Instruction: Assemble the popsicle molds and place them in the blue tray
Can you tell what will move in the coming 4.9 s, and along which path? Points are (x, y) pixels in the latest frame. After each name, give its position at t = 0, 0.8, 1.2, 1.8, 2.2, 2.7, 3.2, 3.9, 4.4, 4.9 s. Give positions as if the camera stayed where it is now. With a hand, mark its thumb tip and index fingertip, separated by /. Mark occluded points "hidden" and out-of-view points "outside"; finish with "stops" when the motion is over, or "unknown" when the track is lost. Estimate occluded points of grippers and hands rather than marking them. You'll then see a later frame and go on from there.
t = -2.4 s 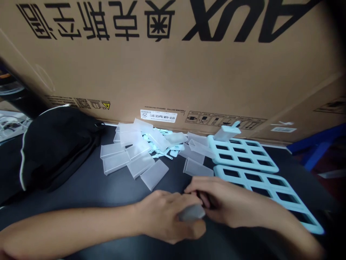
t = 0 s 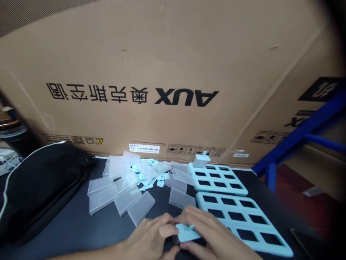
translucent popsicle mold with blue lid: (185, 235) (216, 160) (214, 161) (212, 162) stops
blue popsicle stick: (190, 228) (222, 154) (222, 153) (220, 155) (218, 154) (217, 154) stops
left hand: (175, 246)/(177, 231) (174, 248)/(182, 238) (177, 248)/(181, 239) (175, 247)/(182, 240) (176, 254)/(184, 242) (176, 259)/(180, 246) (174, 255)/(179, 244) (173, 253)/(179, 243) (172, 250)/(173, 238) (173, 246)/(177, 223)
right hand: (186, 242)/(175, 221) (223, 161)/(216, 156) (224, 162)/(220, 161) (219, 162)/(216, 159) (219, 166)/(217, 156) (214, 165)/(220, 155) (204, 163)/(218, 165) (204, 163)/(217, 165) (214, 169)/(217, 171) (163, 178)/(160, 174)

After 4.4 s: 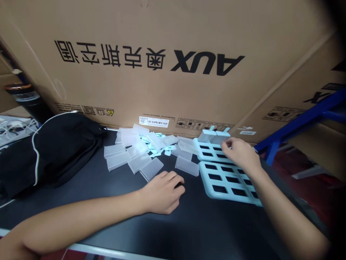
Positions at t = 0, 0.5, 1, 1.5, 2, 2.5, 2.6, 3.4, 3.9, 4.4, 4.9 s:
translucent popsicle mold: (187, 167) (187, 167) (187, 167) (186, 166) (183, 184) (178, 195) (177, 195) (173, 198) (177, 199) (174, 209) (171, 208)
blue slotted mold lid: hidden hidden hidden (188, 164) (187, 174) (192, 183) (195, 179) (179, 194) (184, 196) (181, 206) (179, 205)
left hand: (179, 199)/(180, 192) (180, 196)/(184, 182) (178, 200)/(184, 186) (178, 197)/(184, 183) (185, 200)/(186, 197) (176, 193)/(189, 186) (178, 193)/(191, 179) (195, 229)/(190, 198) (191, 219)/(184, 195) (184, 225)/(185, 209) (181, 218)/(185, 208)
right hand: (221, 143)/(223, 146) (172, 149)/(169, 146) (168, 152)/(164, 151) (188, 165)/(191, 166) (184, 174)/(182, 176) (193, 182)/(193, 184) (198, 177)/(196, 176) (182, 191)/(186, 184) (183, 162)/(183, 166) (161, 158)/(156, 157) (163, 153)/(161, 154)

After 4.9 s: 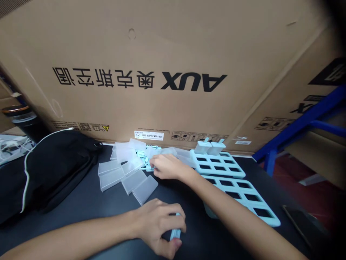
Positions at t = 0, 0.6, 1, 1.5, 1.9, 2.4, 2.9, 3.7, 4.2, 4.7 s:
translucent popsicle mold: (169, 231) (183, 220) (183, 224) (236, 179) (229, 151) (229, 149) (226, 148) (228, 152) (230, 151) (231, 156)
blue slotted mold lid: (176, 228) (187, 209) (186, 214) (244, 171) (233, 144) (232, 143) (229, 143) (230, 146) (233, 146) (235, 150)
blue popsicle stick: (150, 168) (219, 201) (210, 230) (252, 167) (238, 140) (237, 139) (235, 139) (237, 143) (238, 142) (239, 147)
left hand: (178, 245)/(183, 231) (183, 224)/(187, 201) (184, 245)/(181, 204) (181, 233)/(190, 211) (177, 231)/(187, 222) (177, 229)/(186, 222) (177, 228)/(184, 223) (179, 228)/(184, 224) (170, 209)/(166, 199) (168, 201)/(168, 183)
right hand: (158, 168)/(156, 169) (220, 196)/(223, 198) (195, 226)/(193, 223) (249, 182)/(236, 168) (237, 151)/(231, 146) (233, 151)/(231, 145) (226, 152)/(229, 144) (220, 153)/(239, 144) (227, 152)/(250, 144) (178, 183)/(175, 176)

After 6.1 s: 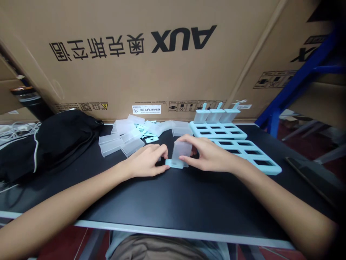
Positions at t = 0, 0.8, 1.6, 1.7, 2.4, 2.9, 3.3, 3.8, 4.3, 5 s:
translucent popsicle mold: (182, 152) (174, 155) (179, 149) (179, 150) (186, 144) (203, 128) (195, 138) (209, 122) (204, 121) (203, 121)
blue slotted mold lid: (175, 164) (172, 166) (178, 159) (178, 160) (175, 149) (184, 126) (187, 130) (208, 112) (206, 113) (205, 113)
blue popsicle stick: hidden hidden (145, 124) (145, 124) (142, 118) (174, 124) (179, 124) (213, 106) (211, 109) (209, 110)
translucent popsicle mold: (147, 154) (147, 154) (147, 154) (147, 154) (147, 154) (147, 154) (147, 154) (154, 157) (159, 160) (160, 158)
left hand: (168, 166)/(166, 159) (170, 169)/(161, 159) (146, 129)/(142, 131) (145, 133)/(141, 132) (138, 118)/(140, 118) (166, 121)/(166, 126) (188, 131)/(185, 130) (158, 160)/(157, 156) (163, 167)/(164, 161) (162, 169)/(164, 160)
right hand: (183, 158)/(176, 147) (174, 160)/(171, 151) (182, 158)/(180, 148) (182, 157)/(179, 148) (186, 151)/(190, 145) (199, 132)/(208, 123) (189, 141)/(196, 130) (207, 118)/(209, 111) (205, 122)/(209, 114) (204, 131)/(207, 110)

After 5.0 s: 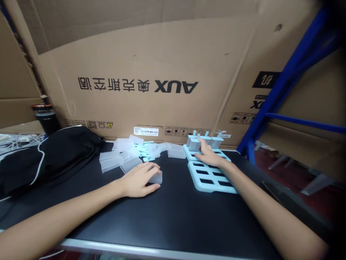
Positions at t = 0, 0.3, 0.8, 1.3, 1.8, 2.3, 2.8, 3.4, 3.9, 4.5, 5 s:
translucent popsicle mold: (155, 178) (153, 181) (149, 168) (150, 179) (153, 184) (146, 166) (143, 173) (151, 183) (151, 185) (148, 184) (153, 179)
blue slotted mold lid: hidden hidden hidden hidden (150, 159) (158, 156) (147, 172) (155, 186) (156, 187) (155, 181) (158, 175)
blue popsicle stick: hidden hidden hidden hidden hidden hidden hidden hidden hidden (168, 156) (162, 170)
translucent popsicle mold: (177, 152) (177, 152) (174, 160) (174, 171) stops
left hand: (159, 186)/(160, 177) (158, 188)/(159, 178) (151, 164)/(151, 150) (156, 183)/(156, 175) (147, 186)/(158, 180) (152, 172)/(147, 158) (152, 179)/(153, 166) (157, 204)/(158, 188) (158, 204)/(156, 191) (162, 198)/(163, 182) (162, 193)/(160, 185)
right hand: (195, 153)/(196, 136) (204, 142)/(202, 132) (176, 164)/(173, 158) (159, 163)/(154, 160) (157, 161)/(153, 159) (160, 158)/(161, 151) (149, 173)/(155, 174) (151, 139)/(147, 141) (146, 143)/(145, 144) (165, 165)/(166, 161) (161, 185)/(154, 173)

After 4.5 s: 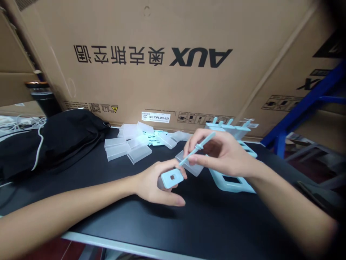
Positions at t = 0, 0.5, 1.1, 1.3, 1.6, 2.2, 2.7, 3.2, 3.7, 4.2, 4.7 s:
translucent popsicle mold: (164, 181) (171, 176) (240, 136) (234, 136) (230, 136) (227, 136) (234, 136) (234, 136) (234, 136) hidden hidden
blue slotted mold lid: (172, 178) (177, 171) (248, 129) (237, 129) (233, 128) (231, 129) (236, 130) (236, 130) (236, 130) hidden hidden
blue popsicle stick: (197, 149) (185, 167) (257, 124) (246, 126) (240, 125) (237, 125) (239, 125) (239, 125) (239, 125) hidden hidden
translucent popsicle mold: (190, 165) (190, 165) (190, 165) (190, 165) (190, 165) (191, 164) (188, 176) (180, 167) (149, 143) (167, 176) (165, 176)
translucent popsicle mold: hidden (170, 141) (170, 141) (170, 141) (170, 141) (170, 141) (170, 141) (170, 142) (171, 143) (202, 156) (190, 163)
left hand: (182, 200)/(181, 179) (180, 192)/(177, 182) (182, 181)/(190, 170) (184, 183)/(192, 171) (183, 183)/(189, 172) (182, 183)/(187, 172) (181, 184)/(185, 172) (184, 180)/(182, 154) (156, 152)/(159, 135) (173, 191)/(176, 168) (172, 190)/(174, 168)
right hand: (188, 160)/(189, 154) (181, 183)/(172, 168) (248, 134)/(244, 130) (243, 135)/(237, 132) (239, 134)/(232, 129) (226, 142)/(234, 127) (205, 143)/(199, 139) (162, 143)/(159, 134) (176, 148)/(174, 145) (199, 157)/(194, 153) (189, 165)/(187, 164)

